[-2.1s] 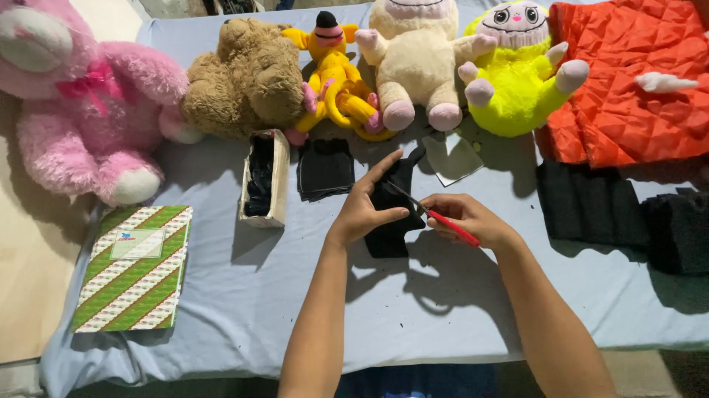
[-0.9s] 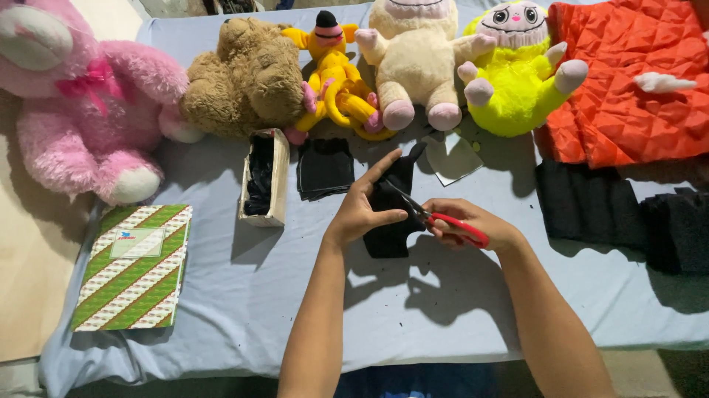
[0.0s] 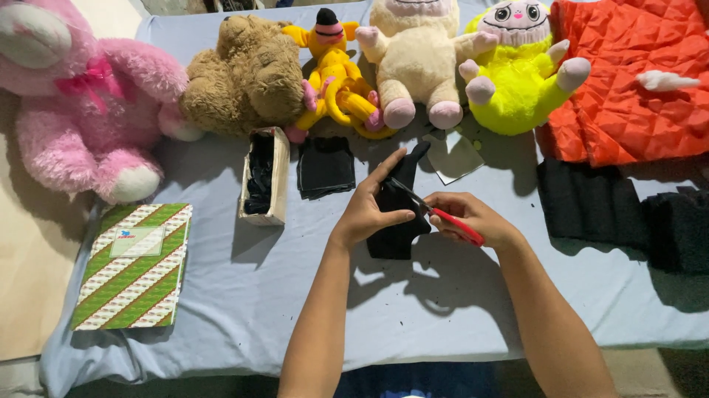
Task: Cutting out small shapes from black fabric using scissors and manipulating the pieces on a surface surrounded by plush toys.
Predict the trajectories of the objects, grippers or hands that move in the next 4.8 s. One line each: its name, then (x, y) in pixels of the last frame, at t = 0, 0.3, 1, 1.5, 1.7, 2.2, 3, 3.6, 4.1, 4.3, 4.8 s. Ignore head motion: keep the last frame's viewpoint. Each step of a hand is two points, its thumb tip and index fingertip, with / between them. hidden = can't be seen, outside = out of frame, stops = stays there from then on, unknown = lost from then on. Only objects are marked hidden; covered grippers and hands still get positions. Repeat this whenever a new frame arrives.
black fabric piece: (398, 205) (399, 205) (400, 205) (402, 207) (402, 207) (400, 206) (397, 207) (399, 219) stops
red-handled scissors: (433, 210) (436, 213) (436, 212) (433, 211) (431, 210) (431, 210) (437, 212) (442, 211) (446, 210) stops
left hand: (417, 218)/(405, 151) (416, 217)/(402, 148) (416, 219)/(389, 141) (416, 216)/(369, 138) (423, 218)/(375, 138) (418, 220)/(379, 137) (416, 226)/(388, 140) (413, 209)/(380, 148) (414, 192)/(422, 177) (406, 190)/(412, 185) (405, 186)/(404, 182)

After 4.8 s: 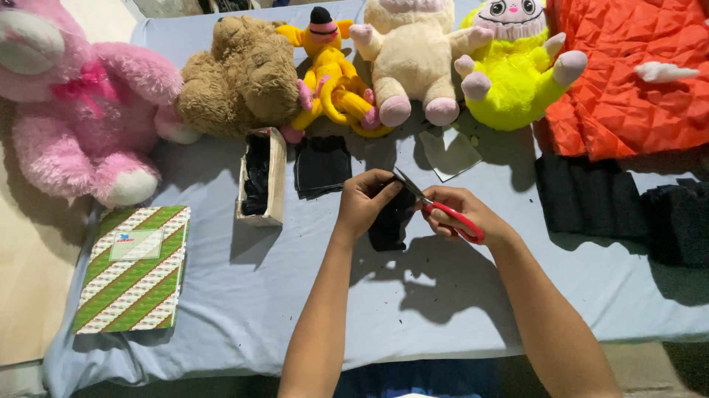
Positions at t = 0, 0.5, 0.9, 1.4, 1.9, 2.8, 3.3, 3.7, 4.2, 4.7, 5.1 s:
black fabric piece: (392, 216) (391, 217) (392, 213) (392, 210) (396, 211) (400, 204) (396, 206) (389, 207) (390, 207) (390, 207) (386, 201)
red-handled scissors: (434, 205) (434, 206) (446, 194) (437, 186) (462, 189) stops
small black thread snips: hidden hidden hidden hidden hidden hidden hidden hidden hidden (447, 128) (453, 153)
left hand: (401, 183)/(400, 180) (399, 188)/(399, 184) (397, 186)/(400, 181) (387, 174)/(393, 171) (391, 176)/(399, 177) (395, 170)/(396, 178) (391, 177)/(381, 143) (376, 175)/(384, 150) (389, 174)/(382, 162) (377, 171)/(384, 153) (383, 172)/(373, 143)
right hand: (427, 211)/(415, 210) (426, 212)/(415, 213) (437, 203)/(428, 199) (448, 179)/(447, 178) (409, 193)/(402, 186) (412, 164)/(410, 160) (458, 145)/(463, 140) (458, 128)/(460, 135) (464, 136)/(465, 142) (454, 132)/(454, 133) (447, 158)/(444, 149)

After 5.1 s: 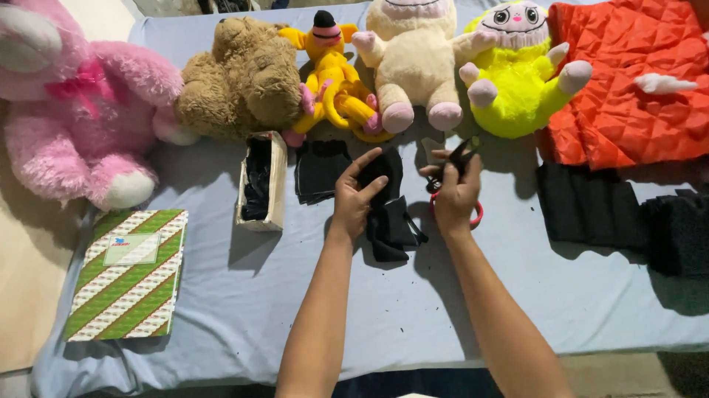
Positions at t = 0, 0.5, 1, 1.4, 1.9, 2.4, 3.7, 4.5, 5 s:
small black thread snips: (456, 160) (430, 177) (426, 183) (431, 176) (436, 176) (428, 181) (408, 190) stops
left hand: (386, 178)/(376, 148) (396, 184)/(392, 149) (382, 171)/(375, 137) (385, 175)/(381, 144) (398, 187)/(392, 156) (388, 175)/(394, 169) (393, 184)/(386, 153) (397, 189)/(393, 159) (396, 192)/(390, 156)
right hand: (450, 165)/(447, 156) (406, 178)/(410, 174) (403, 185)/(404, 179) (409, 178)/(413, 171) (414, 177)/(418, 173) (407, 183)/(410, 181) (408, 184)/(400, 197) stops

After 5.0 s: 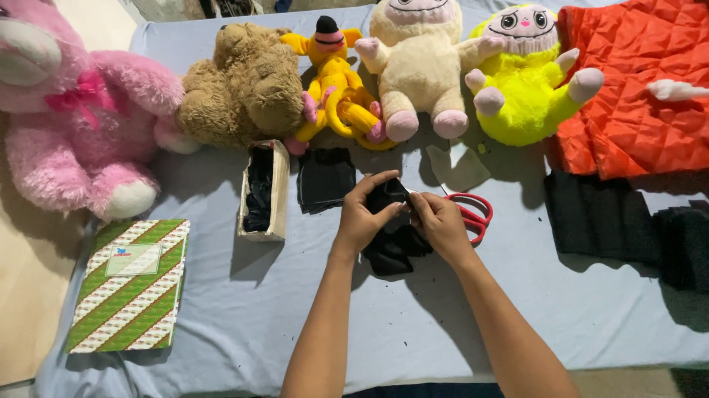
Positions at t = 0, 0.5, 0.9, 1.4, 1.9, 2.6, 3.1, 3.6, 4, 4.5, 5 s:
small black thread snips: (412, 206) (410, 204) (412, 211) (412, 217) (411, 217) (412, 219) (411, 219) (411, 220) (411, 222) (410, 222) (409, 214)
left hand: (401, 205)/(395, 169) (396, 204)/(389, 167) (402, 217)/(399, 175) (407, 224)/(407, 182) (404, 225)/(406, 183) (403, 232)/(407, 188) (405, 234)/(410, 189) (407, 235)/(410, 188) (408, 233)/(411, 188) (412, 235)/(413, 186) (412, 225)/(408, 175)
right hand: (413, 194)/(406, 214) (414, 193)/(407, 217) (409, 202)/(405, 219) (412, 208)/(408, 224) (412, 209)/(407, 224) (413, 216)/(409, 228) (414, 216)/(411, 229) (412, 215)/(411, 230) stops

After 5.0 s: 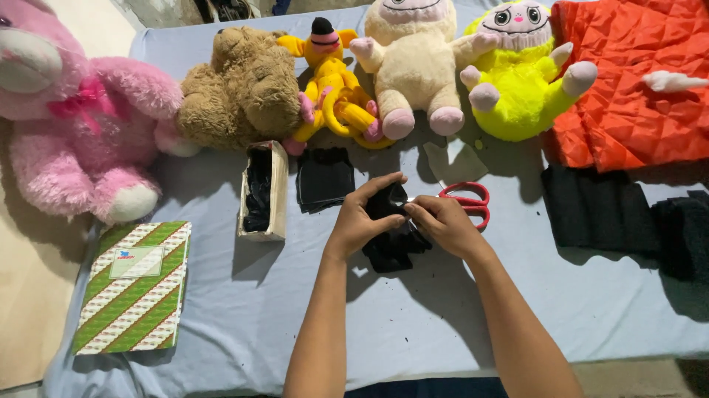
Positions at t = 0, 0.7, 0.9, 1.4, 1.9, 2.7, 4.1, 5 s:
small black thread snips: (407, 211) (409, 215) (407, 207) hidden hidden hidden hidden (442, 188)
left hand: (408, 222)/(403, 172) (413, 226)/(409, 175) (410, 217)/(401, 165) (415, 219)/(403, 164) (417, 212)/(397, 158) (424, 216)/(404, 160) (427, 215)/(407, 159) (408, 207)/(402, 176)
right hand: (408, 208)/(408, 224) (408, 205)/(405, 219) (410, 199)/(408, 216) (409, 199)/(402, 211) (411, 192)/(401, 211) (415, 191)/(407, 209) (416, 188)/(410, 205) (414, 192)/(422, 184)

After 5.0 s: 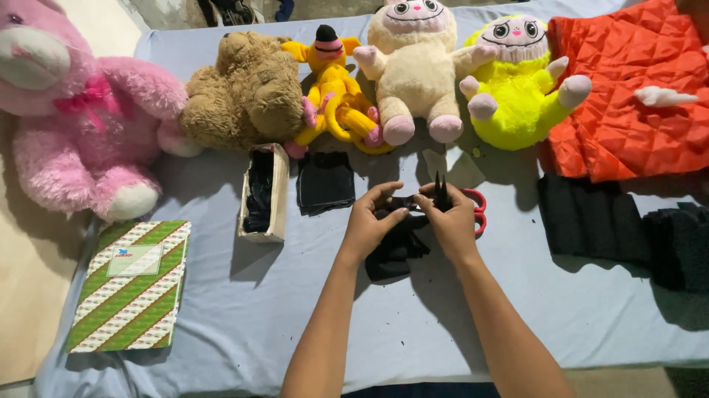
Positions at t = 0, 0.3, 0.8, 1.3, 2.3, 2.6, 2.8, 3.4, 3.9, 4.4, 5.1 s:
small black thread snips: (441, 193) (428, 200) hidden hidden hidden hidden hidden hidden hidden hidden hidden
left hand: (408, 212)/(402, 181) (385, 194)/(376, 173) (387, 191)/(385, 172) (399, 201)/(397, 173) (402, 205)/(393, 167) (401, 206)/(390, 165) (400, 205)/(387, 163) (400, 208)/(381, 163) (402, 209)/(382, 162) (404, 212)/(385, 162) (407, 213)/(401, 172)
right hand: (414, 197)/(422, 189) (437, 188)/(424, 186) (408, 203)/(401, 196) (408, 204)/(404, 198) (406, 205)/(401, 199) (404, 204)/(402, 204) (405, 204)/(402, 204) (405, 204)/(402, 204) (406, 201)/(402, 201) (406, 203)/(402, 203) (408, 206)/(404, 209)

